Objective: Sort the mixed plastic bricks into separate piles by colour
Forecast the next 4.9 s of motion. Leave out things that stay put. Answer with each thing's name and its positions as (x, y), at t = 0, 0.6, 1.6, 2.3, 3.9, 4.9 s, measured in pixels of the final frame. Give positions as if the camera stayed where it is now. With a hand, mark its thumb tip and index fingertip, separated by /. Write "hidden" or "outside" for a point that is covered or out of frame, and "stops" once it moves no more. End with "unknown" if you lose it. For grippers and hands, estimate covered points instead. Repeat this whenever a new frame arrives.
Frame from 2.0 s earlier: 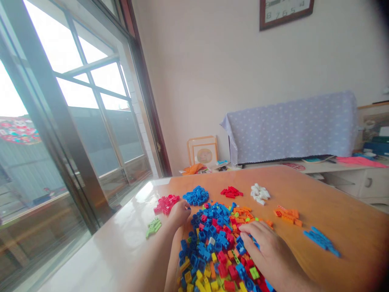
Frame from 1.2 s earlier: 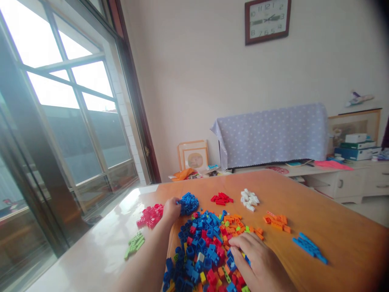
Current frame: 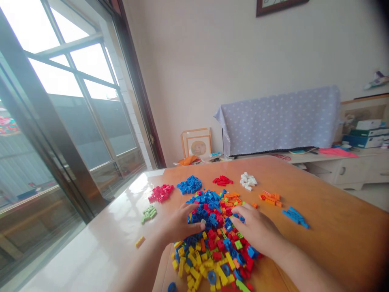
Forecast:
left hand: (203, 227)/(200, 206) (207, 228)/(211, 222) (204, 225)/(208, 223) (205, 233)/(209, 231) stops
right hand: (235, 218)/(232, 216) (228, 222)/(224, 224) (248, 208)/(242, 208) (241, 222)/(236, 224) (271, 196)/(269, 193) (288, 201)/(291, 197)

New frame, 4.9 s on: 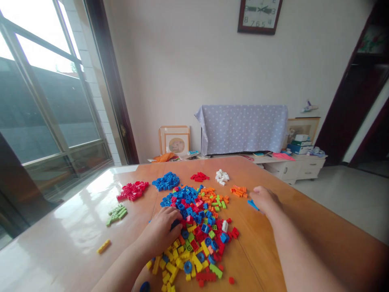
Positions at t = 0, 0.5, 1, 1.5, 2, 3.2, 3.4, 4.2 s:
left hand: (182, 225)/(184, 224) (180, 227)/(182, 225) (179, 226)/(181, 223) (185, 230)/(182, 210) (187, 239)/(183, 211) (180, 225)/(184, 217) (180, 223)/(184, 218) (183, 224)/(184, 217)
right hand: (252, 193)/(254, 190) (250, 203)/(250, 200) (258, 209)/(255, 201) (214, 205)/(210, 200) (182, 195)/(181, 190) (211, 199)/(208, 200) (210, 202)/(207, 201) (205, 205)/(207, 207)

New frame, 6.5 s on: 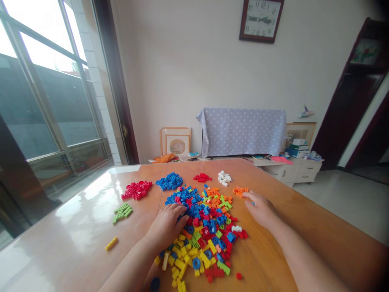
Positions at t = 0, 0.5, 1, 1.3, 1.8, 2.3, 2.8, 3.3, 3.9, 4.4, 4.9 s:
lime green brick: hidden hidden hidden hidden hidden hidden (231, 207) (231, 207) (223, 200) (205, 219) (168, 204)
left hand: (188, 215)/(190, 210) (195, 228)/(192, 214) (188, 225)/(187, 215) (183, 221)/(185, 214) (182, 214)/(185, 211) (184, 214)/(188, 212) (186, 214)/(189, 212) (188, 214)/(191, 214) (194, 217)/(199, 211) (208, 221)/(201, 221) (168, 205)/(165, 207)
right hand: (248, 202)/(242, 195) (215, 218)/(211, 214) (206, 216)/(200, 215) (226, 199)/(223, 199) (227, 204)/(227, 204) (229, 206)/(229, 204) (231, 210)/(231, 207) (235, 206)/(238, 208) (223, 204)/(226, 205) (206, 223)/(204, 225) (207, 220)/(203, 214)

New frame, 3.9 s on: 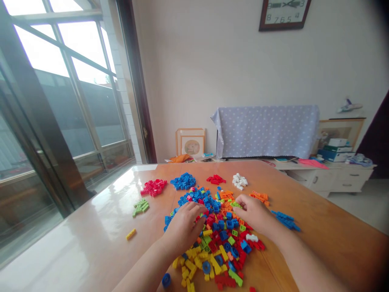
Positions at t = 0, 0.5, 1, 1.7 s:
lime green brick: (236, 204) (215, 223) (180, 203) (138, 206)
left hand: (204, 219)/(210, 214) (218, 225)/(212, 224) (180, 205)/(178, 206) (136, 206)/(134, 205)
right hand: (236, 209)/(240, 210) (217, 227)/(215, 228) (218, 224)/(215, 217) (221, 220)/(219, 219)

